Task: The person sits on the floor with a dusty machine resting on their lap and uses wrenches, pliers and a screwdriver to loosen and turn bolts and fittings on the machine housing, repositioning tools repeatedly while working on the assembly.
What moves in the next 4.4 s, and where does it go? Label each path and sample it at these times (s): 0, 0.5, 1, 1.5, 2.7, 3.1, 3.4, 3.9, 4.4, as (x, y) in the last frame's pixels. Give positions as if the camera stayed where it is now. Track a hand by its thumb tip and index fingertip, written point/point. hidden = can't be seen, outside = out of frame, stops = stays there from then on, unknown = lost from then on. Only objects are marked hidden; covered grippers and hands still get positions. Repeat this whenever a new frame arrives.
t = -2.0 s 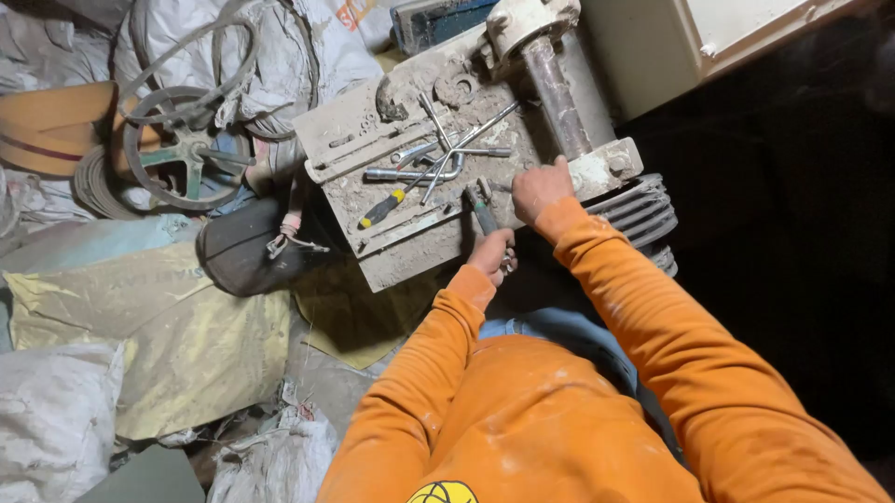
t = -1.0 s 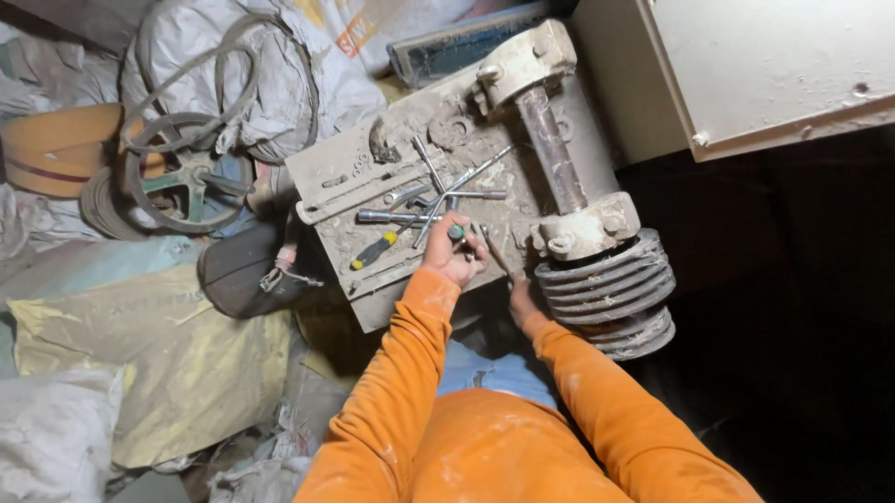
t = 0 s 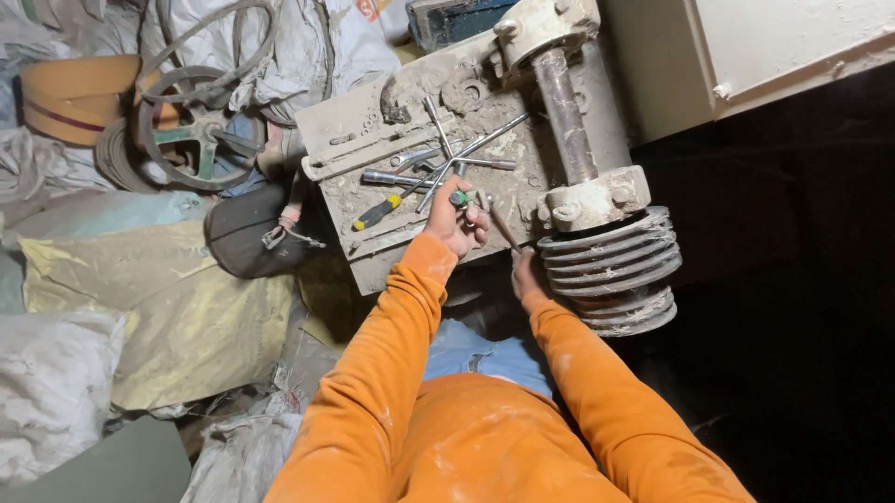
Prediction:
green-handled locking pliers: (460, 201) (459, 206) (471, 227) (478, 250) stops
steel combination wrench: (503, 229) (501, 230) (526, 226) (524, 238) (494, 205) (495, 205) (494, 212) stops
left hand: (466, 182)/(462, 207) (466, 190)/(460, 214) (479, 212)/(476, 228) (511, 264)/(503, 272) (509, 275)/(502, 283) stops
right hand: (527, 250)/(514, 247) (515, 251)/(517, 257) (528, 261)/(527, 261) (543, 271)/(553, 269) (505, 197)/(524, 179) (504, 196)/(520, 178) (515, 198)/(526, 194) (512, 195)/(518, 197) (514, 203)/(520, 204)

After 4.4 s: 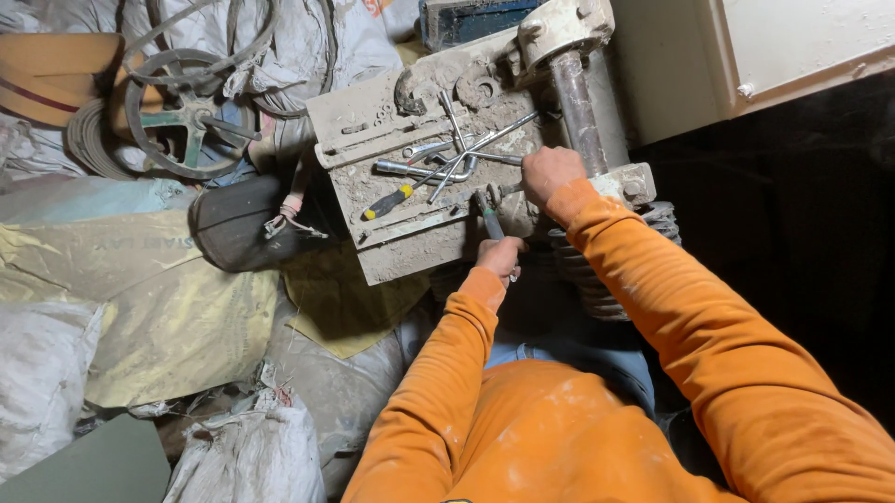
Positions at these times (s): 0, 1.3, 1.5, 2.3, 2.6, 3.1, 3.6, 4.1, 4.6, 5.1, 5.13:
steel combination wrench: (512, 189) (515, 217) (514, 222) (505, 217) (500, 249) (510, 242) (519, 216) (537, 258) (524, 174) (507, 174) (506, 174)
left hand: (521, 244)/(516, 251) (499, 213)/(496, 219) (508, 245)/(504, 253) (506, 239)/(501, 246) (494, 216)/(487, 229) (503, 205)/(496, 215) (507, 236)/(512, 237) (511, 231)/(504, 237) (511, 237)/(495, 238) stops
right hand: (536, 176)/(540, 177) (528, 241)/(531, 247) (513, 261)/(526, 258) (513, 261)/(522, 238) (510, 270)/(510, 274) (500, 262)/(510, 270) (510, 254)/(508, 255) (546, 287)/(548, 293) (547, 167)/(555, 166) (519, 160)/(530, 156) (518, 160)/(529, 156)

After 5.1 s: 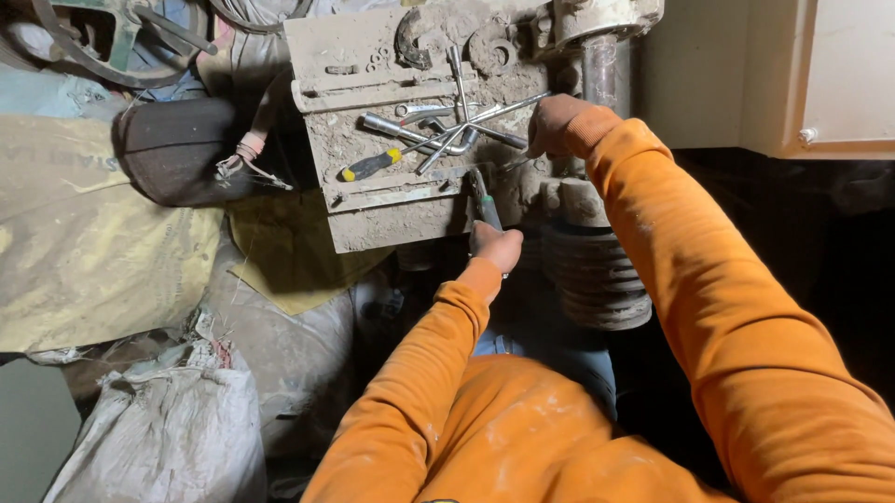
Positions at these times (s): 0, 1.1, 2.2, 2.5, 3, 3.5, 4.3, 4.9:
green-handled locking pliers: (488, 210) (482, 203) (497, 161) (498, 148) (502, 136) (493, 146) (458, 199) (462, 197)
steel combination wrench: (519, 165) (509, 160) hidden hidden (520, 178) (509, 184) (476, 195) (486, 193)
left hand: (515, 234)/(493, 229) (519, 237)/(505, 254) (523, 152)/(505, 153) (523, 138)/(508, 129) (528, 130)/(512, 128) (516, 145)/(499, 147) (495, 252)/(479, 251) (496, 217)/(480, 219)
right hand: (535, 153)/(546, 151) (521, 147)/(537, 146) (530, 153)/(529, 160) (533, 158)/(534, 169) (542, 176)/(540, 185) (525, 192)/(525, 200) (465, 249)/(480, 241) (484, 246)/(488, 231)

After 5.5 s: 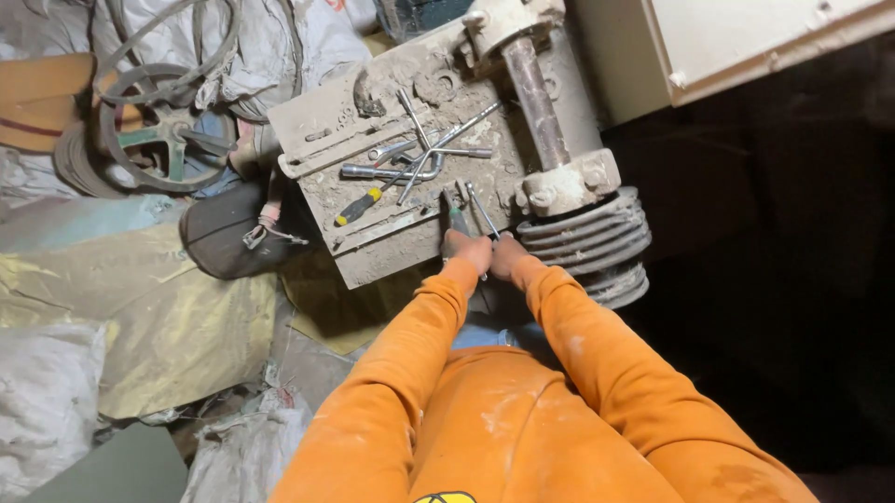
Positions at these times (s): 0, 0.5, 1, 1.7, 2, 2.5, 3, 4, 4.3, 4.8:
green-handled locking pliers: (456, 221) (454, 215) (456, 257) (447, 283) (434, 306) (408, 325) (409, 338) (441, 276) (454, 298) (457, 307)
steel combination wrench: (484, 212) (477, 206) (467, 209) (512, 197) (513, 189) (513, 186) (506, 191) (508, 214) stops
left hand: (486, 239)/(467, 236) (486, 220)/(460, 228) (469, 269)/(454, 271) (457, 309)/(436, 295) (441, 338)/(445, 328) (411, 364)/(429, 347) (416, 375)/(432, 358) (457, 308)/(462, 302) (469, 348)/(476, 346) (469, 353)/(458, 356)
right hand: (482, 256)/(487, 251) (488, 226)/(482, 241) (475, 238)/(480, 236) (527, 240)/(532, 235) (521, 222)/(526, 223) (516, 214)/(521, 212) (509, 213)/(514, 222) (470, 331)/(460, 321) (467, 378)/(477, 354) (497, 350)/(497, 342)

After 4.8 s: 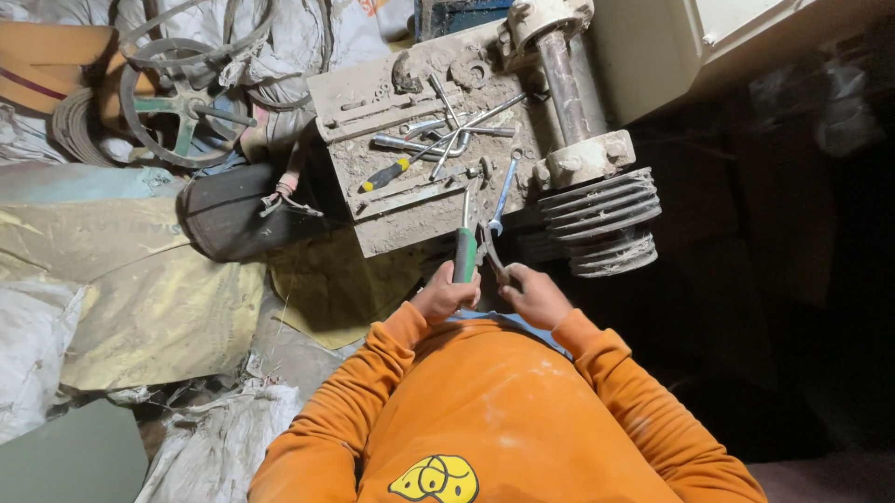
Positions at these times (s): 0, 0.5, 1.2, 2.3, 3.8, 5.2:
green-handled locking pliers: (468, 246) (475, 242) (484, 200) (486, 201) (516, 206) (470, 193)
steel combination wrench: (505, 193) (505, 193) (505, 193) (505, 193) (505, 193) (520, 182)
left hand: (478, 286)/(467, 291) (498, 273)/(497, 274) (488, 214)/(492, 221) (504, 211)/(504, 222) (527, 191)/(496, 208) (493, 212)/(479, 213)
right hand: (502, 291)/(501, 286) (498, 253)/(494, 260) (493, 217)/(487, 232) (490, 230)/(488, 238) (551, 205)/(529, 209) (523, 205)/(524, 206)

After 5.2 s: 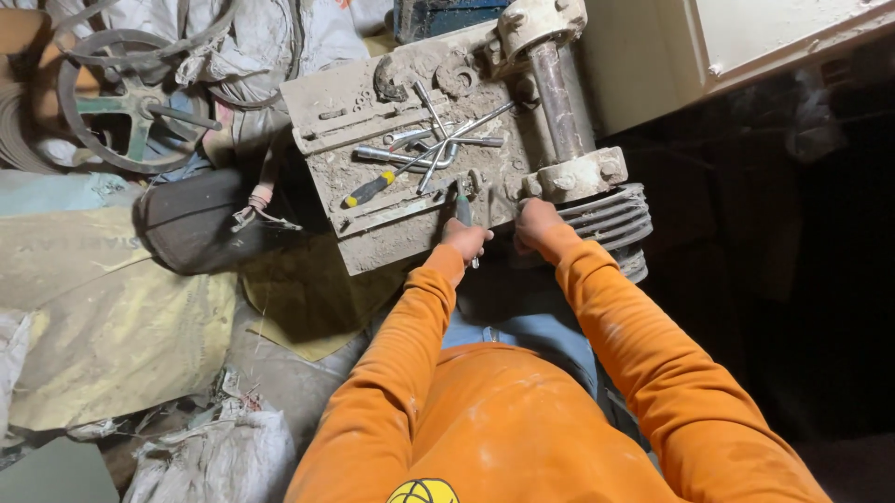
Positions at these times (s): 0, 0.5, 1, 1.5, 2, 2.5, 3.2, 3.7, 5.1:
green-handled locking pliers: (463, 211) (463, 213) (464, 207) (466, 195) (465, 201) (465, 208) (466, 203) (478, 187) (468, 131)
steel combination wrench: (515, 198) (504, 185) (494, 175) (490, 154) (492, 161) (493, 163) (493, 160) (492, 176) (503, 180)
left hand: (488, 232)/(472, 231) (487, 236)/(470, 230) (486, 223)/(482, 229) (478, 214)/(477, 217) (478, 222)/(472, 228) (477, 227)/(479, 228) (491, 248)/(453, 213) (525, 221)/(513, 226) (485, 116)/(483, 136)
right hand: (518, 223)/(518, 223) (524, 198)/(532, 199) (515, 176)/(517, 175) (510, 176)/(515, 185) (513, 172)/(517, 182) (514, 163)/(520, 171) (512, 166)/(518, 172) (521, 194)/(519, 196) (510, 208)/(509, 218)

